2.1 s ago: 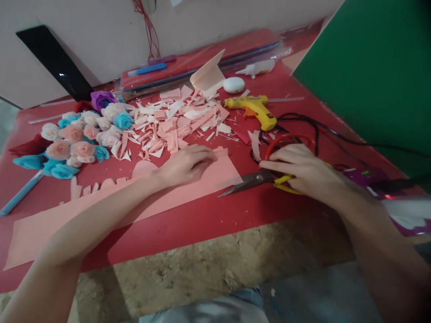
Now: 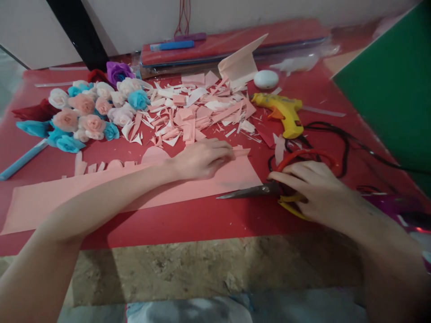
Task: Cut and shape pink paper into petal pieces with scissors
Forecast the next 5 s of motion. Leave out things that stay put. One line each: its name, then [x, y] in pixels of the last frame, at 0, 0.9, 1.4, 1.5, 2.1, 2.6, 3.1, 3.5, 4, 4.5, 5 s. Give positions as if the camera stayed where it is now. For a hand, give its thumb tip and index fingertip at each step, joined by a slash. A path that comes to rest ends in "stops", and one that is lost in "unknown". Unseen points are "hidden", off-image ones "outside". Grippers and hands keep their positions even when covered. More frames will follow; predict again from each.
scissors with red and yellow handles: [272, 188] [272, 190] [266, 190] [265, 190] [262, 191] [265, 195] [253, 194] [248, 196] [251, 196] [250, 200] [237, 198]
right hand: [299, 188]/[268, 178] [299, 189]/[269, 181] [290, 188]/[264, 179] [286, 187]/[261, 178] [283, 185]/[260, 179] [281, 190]/[264, 183] [267, 191]/[252, 180] [265, 191]/[246, 183] [266, 190]/[250, 185] [263, 195]/[250, 187] [246, 193]/[237, 184]

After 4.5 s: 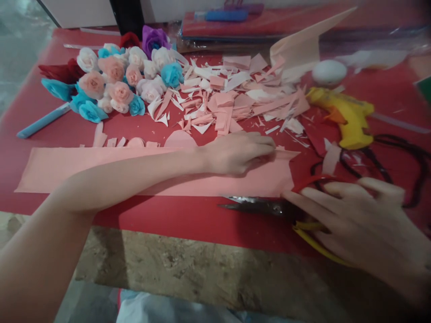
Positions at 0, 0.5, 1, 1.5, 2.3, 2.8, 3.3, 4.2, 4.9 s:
scissors with red and yellow handles: [284, 210] [269, 205] [268, 208] [266, 211] [254, 206] [256, 208] [249, 209] [236, 209] [231, 207]
left hand: [263, 159]/[267, 164] [263, 158]/[270, 164] [260, 156]/[270, 163] [265, 158]/[268, 161] [256, 157]/[270, 163] [265, 157]/[270, 164] [263, 157]/[272, 162] [264, 158]/[273, 162] [258, 161]/[282, 154]
right hand: [306, 208]/[284, 195] [285, 202]/[270, 189] [287, 206]/[266, 192] [278, 214]/[266, 193] [270, 206]/[254, 191] [279, 203]/[260, 197] unknown

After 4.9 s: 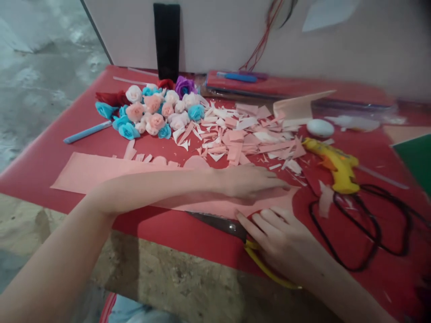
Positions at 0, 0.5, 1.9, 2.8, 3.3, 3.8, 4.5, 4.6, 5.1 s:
scissors with red and yellow handles: [239, 231] [239, 229] [269, 236] [256, 229] [250, 225] [251, 227] [249, 229] [244, 226] [237, 224]
left hand: [264, 192]/[285, 188] [218, 186]/[219, 188] [215, 192]/[221, 190] [217, 191]/[222, 189] stops
right hand: [253, 228]/[239, 213] [255, 227]/[239, 212] [282, 236]/[265, 219] [263, 228]/[254, 209] [257, 220]/[249, 208] [264, 220]/[250, 212] [259, 232]/[247, 210] [254, 228]/[245, 208] [248, 220]/[238, 211]

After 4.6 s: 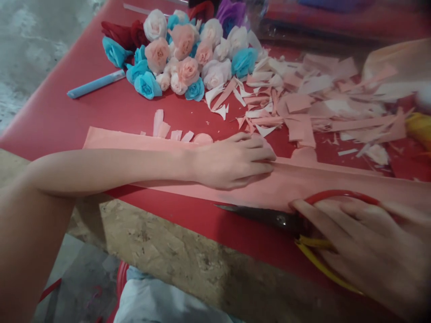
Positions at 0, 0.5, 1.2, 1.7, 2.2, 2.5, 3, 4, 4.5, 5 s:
scissors with red and yellow handles: [290, 222] [281, 218] [281, 222] [264, 213] [263, 216] [265, 219] [263, 221] [267, 220] [278, 225] [261, 214]
left hand: [266, 174]/[267, 171] [264, 173]/[269, 172] [263, 172]/[269, 173] [258, 172]/[269, 174] [258, 172]/[270, 174] [260, 173]/[269, 174] [263, 175]/[269, 173] [217, 172]/[223, 171] [228, 174]/[233, 172] [231, 172]/[237, 172]
right hand: [311, 227]/[292, 200] [305, 217]/[282, 202] [300, 225]/[280, 199] [282, 211]/[269, 194] [287, 207]/[266, 197] [296, 215]/[270, 207] [285, 218]/[264, 195] [281, 223]/[262, 197] [303, 224]/[277, 192] [274, 212]/[256, 181]

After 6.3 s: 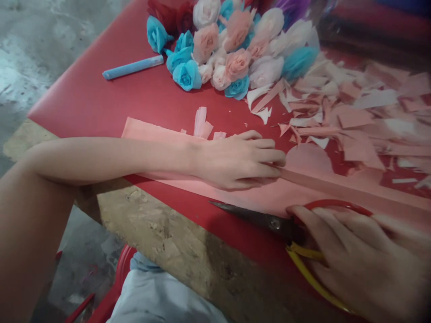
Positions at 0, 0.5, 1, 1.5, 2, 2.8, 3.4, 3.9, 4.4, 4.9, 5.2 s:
scissors with red and yellow handles: [284, 228] [270, 222] [274, 228] [262, 221] [252, 216] [246, 217] [237, 212] [233, 214] [230, 213] [231, 212] [234, 215]
left hand: [270, 180]/[271, 185] [268, 180]/[271, 184] [267, 178]/[271, 181] [265, 178]/[271, 183] [266, 180]/[272, 180] [267, 180]/[272, 180] [256, 176]/[271, 180] [266, 177]/[271, 179] [241, 163]/[236, 166] [201, 159]/[206, 160] [201, 160]/[207, 160]
right hand: [302, 228]/[291, 207] [287, 221]/[274, 203] [293, 235]/[275, 209] [274, 227]/[267, 201] [268, 215]/[253, 196] [262, 219]/[252, 197] [252, 209]/[240, 194] [251, 213]/[234, 193] [251, 211]/[232, 191] [249, 216]/[237, 196] [244, 221]/[241, 194]

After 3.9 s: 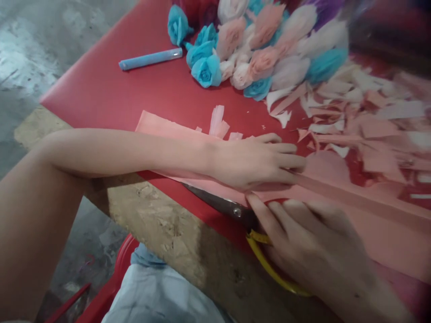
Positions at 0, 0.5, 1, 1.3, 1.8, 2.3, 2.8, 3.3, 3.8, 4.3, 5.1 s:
scissors with red and yellow handles: [245, 217] [241, 216] [242, 215] [245, 218] [232, 207] [230, 208] [222, 206] [212, 201] [210, 202] [200, 192] [200, 195]
left hand: [283, 183]/[284, 185] [259, 166]/[251, 168] [216, 159]/[220, 161] stops
right hand: [265, 218]/[247, 196] [264, 216]/[245, 194] [260, 221]/[249, 199] [255, 226]/[253, 197] [246, 214]/[241, 191] [248, 213]/[239, 196] [233, 213]/[230, 190] [235, 200]/[222, 189] [220, 209]/[219, 190] [214, 196]/[212, 193] [221, 192]/[205, 173]

